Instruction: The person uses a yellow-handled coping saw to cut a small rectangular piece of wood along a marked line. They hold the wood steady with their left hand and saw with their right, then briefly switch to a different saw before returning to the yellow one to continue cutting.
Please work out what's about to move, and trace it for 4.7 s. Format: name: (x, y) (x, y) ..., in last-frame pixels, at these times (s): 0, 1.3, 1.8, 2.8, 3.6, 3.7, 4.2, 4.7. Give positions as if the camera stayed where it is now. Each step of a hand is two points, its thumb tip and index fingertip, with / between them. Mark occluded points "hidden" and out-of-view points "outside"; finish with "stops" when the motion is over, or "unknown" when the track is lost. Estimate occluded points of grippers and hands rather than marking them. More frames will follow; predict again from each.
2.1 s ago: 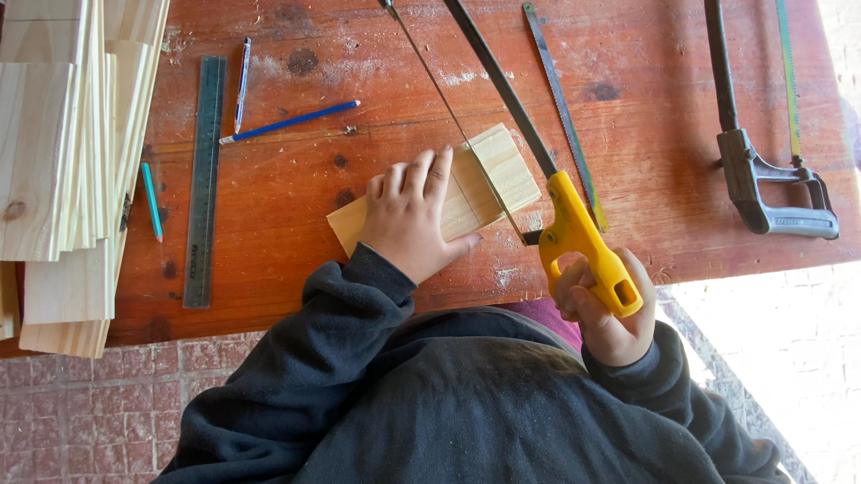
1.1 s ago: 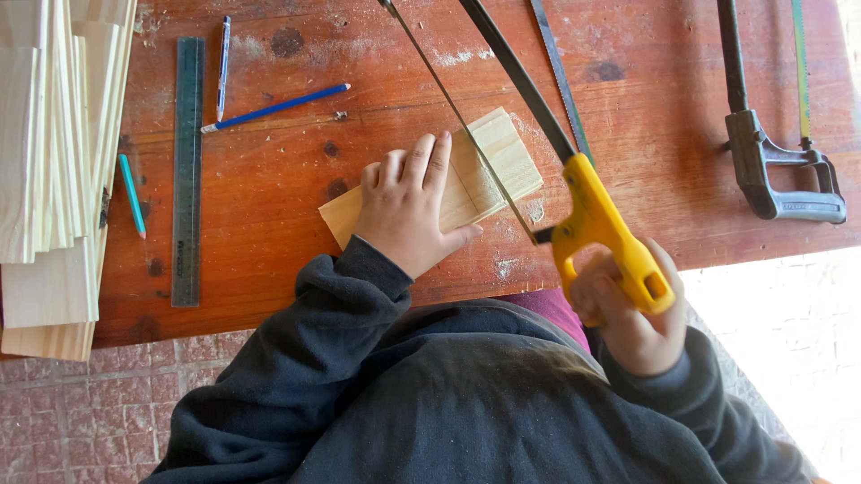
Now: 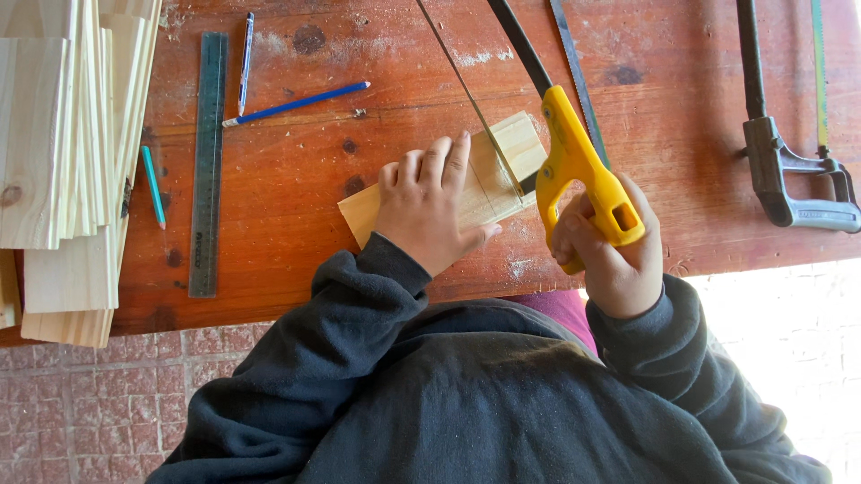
yellow-handled hacksaw: (549, 91) (600, 144) (572, 96) (607, 190) (620, 179) (600, 148) (601, 165) (648, 250)
right hand: (569, 221)/(573, 209) (627, 267)/(629, 280) (591, 209)/(594, 216) (627, 309)/(629, 319) (641, 294)/(636, 306) (620, 263)/(621, 269) (618, 281)/(618, 302) (674, 375)/(678, 372)

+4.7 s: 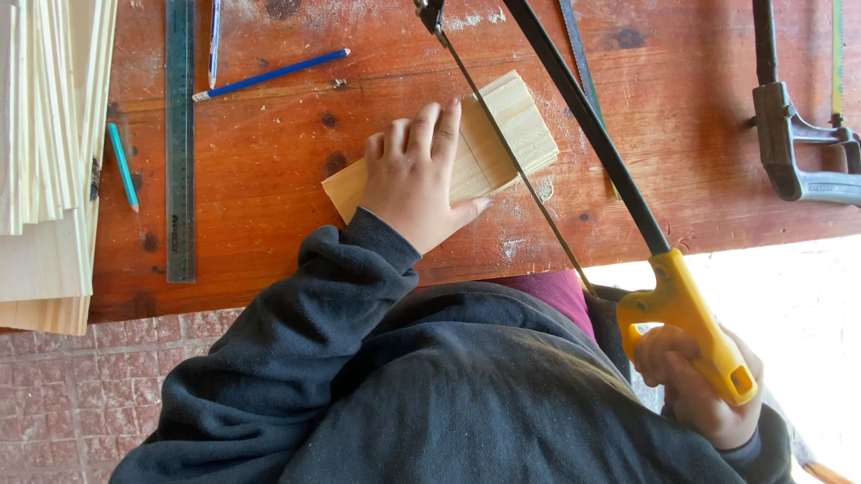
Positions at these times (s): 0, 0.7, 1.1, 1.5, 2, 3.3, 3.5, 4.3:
yellow-handled hacksaw: (646, 226) (575, 82) (583, 107) (610, 165) (585, 95) (606, 145) (590, 90) (730, 87)
small rectangular piece of wood with pencil marks: (441, 155) (436, 152) (444, 156) (456, 164) (454, 163) (456, 159) stops
left hand: (484, 202)/(449, 102) (489, 198)/(450, 100) (495, 203)/(455, 105) (507, 211)/(471, 113) (500, 211)/(466, 109) (503, 209)/(467, 108) (490, 211)/(465, 99) (463, 149)/(485, 86)
right hand: (670, 357)/(675, 353) (595, 210)/(584, 213) (593, 235)/(590, 240) (613, 284)/(628, 296) (594, 223)/(595, 225) (614, 266)/(615, 270) (596, 222)/(596, 232) (689, 261)/(694, 250)

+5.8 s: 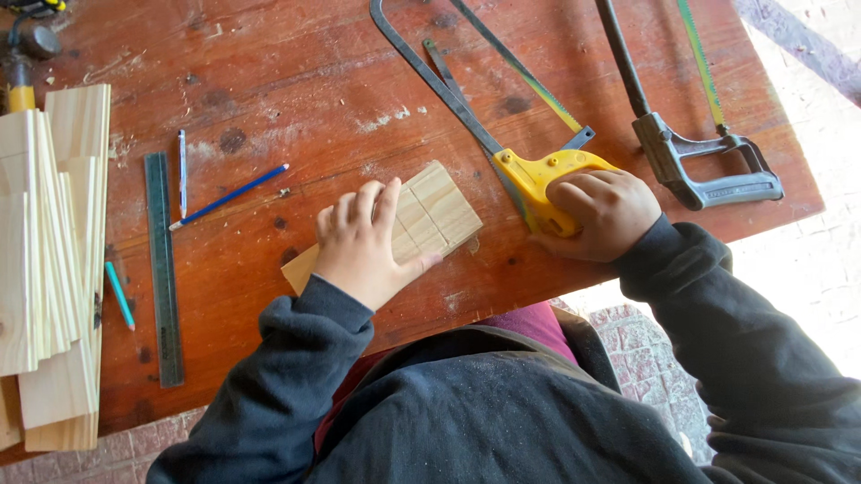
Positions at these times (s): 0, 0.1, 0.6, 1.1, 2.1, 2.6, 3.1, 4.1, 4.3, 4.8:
yellow-handled hacksaw: (495, 145) (503, 142) (537, 144) stops
grey metal hacksaw: (643, 113) (643, 113) (643, 113) (628, 152) (568, 205) (498, 226) (511, 232) (486, 190) (480, 186) (551, 292)
small rectangular piece of wood with pencil marks: (383, 239) (383, 239) (435, 225) (458, 222) (409, 233) (385, 245) (392, 247) (393, 251) (390, 250) (397, 251)
left hand: (432, 259)/(395, 183) (435, 273)/(404, 182) (507, 268)/(509, 172) (615, 270)/(626, 211) (427, 279)/(389, 192) (434, 271)/(383, 192) (440, 281)/(391, 203) (453, 276)/(395, 206) stops
right hand: (529, 218)/(552, 202) (537, 226)/(559, 198) (680, 220)/(692, 202) (689, 258)/(699, 226) (587, 349)/(600, 339) (520, 341)/(529, 335) (526, 340)/(529, 339) (505, 295)/(513, 319) (498, 297)/(506, 311) (560, 394)/(570, 411)

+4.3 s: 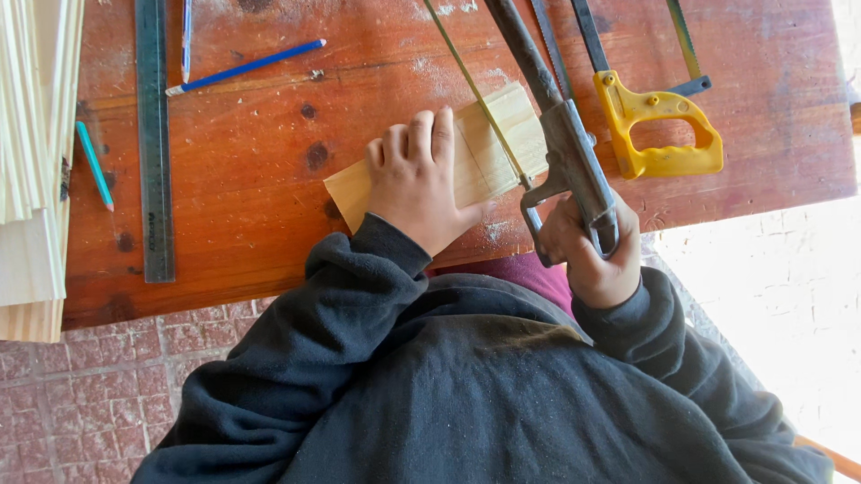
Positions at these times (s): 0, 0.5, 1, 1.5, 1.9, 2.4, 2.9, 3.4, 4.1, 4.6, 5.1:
grey metal hacksaw: (554, 104) (613, 233) (575, 143) (596, 193) (639, 266) (589, 162) (600, 197) (598, 207) (596, 187) (607, 197) (633, 230)
small rectangular piece of wood with pencil marks: (439, 161) (445, 164) (446, 167) (447, 165) (449, 165) (448, 166) (463, 189) (464, 187) (461, 174) stops
left hand: (495, 205)/(442, 112) (495, 212)/(446, 117) (495, 212)/(449, 116) (495, 209)/(449, 115) (489, 207)/(449, 114) (482, 213)/(452, 112) (495, 233)/(470, 128) (498, 229)/(469, 130) (499, 215)/(462, 119) (501, 207)/(462, 115) (502, 215)/(466, 116)
right hand: (564, 226)/(573, 241) (610, 334)/(617, 352) (576, 256)/(584, 281) (591, 290)/(605, 316) (647, 363)/(656, 379) (588, 278)/(589, 296) (596, 318)/(595, 326) (589, 315)/(594, 327) (589, 288)/(587, 308) (603, 293)/(611, 304) (617, 326)/(613, 352)

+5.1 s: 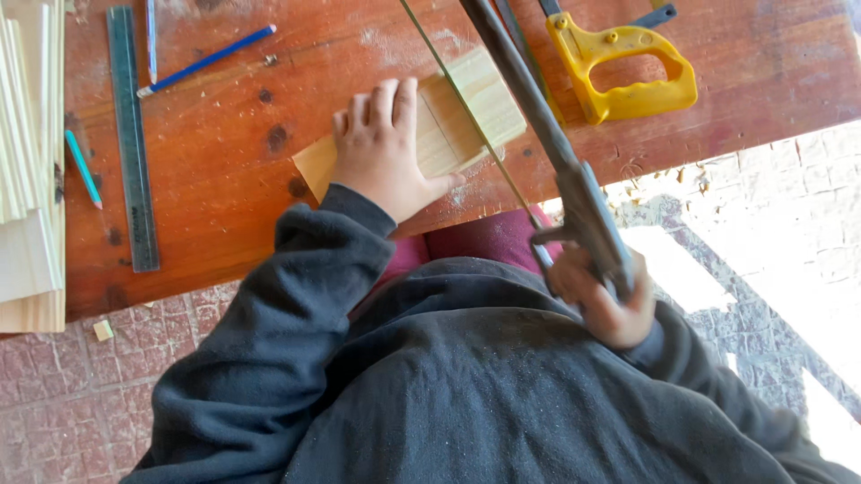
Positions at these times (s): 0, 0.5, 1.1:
grey metal hacksaw: (565, 161) (579, 199) (556, 169)
small rectangular piece of wood with pencil marks: (410, 136) (417, 141) (433, 157)
left hand: (463, 178)/(408, 79) (465, 185)/(412, 87) (485, 206)/(438, 106)
right hand: (571, 270)/(572, 299) (567, 300)/(559, 309) (548, 274)/(548, 286)

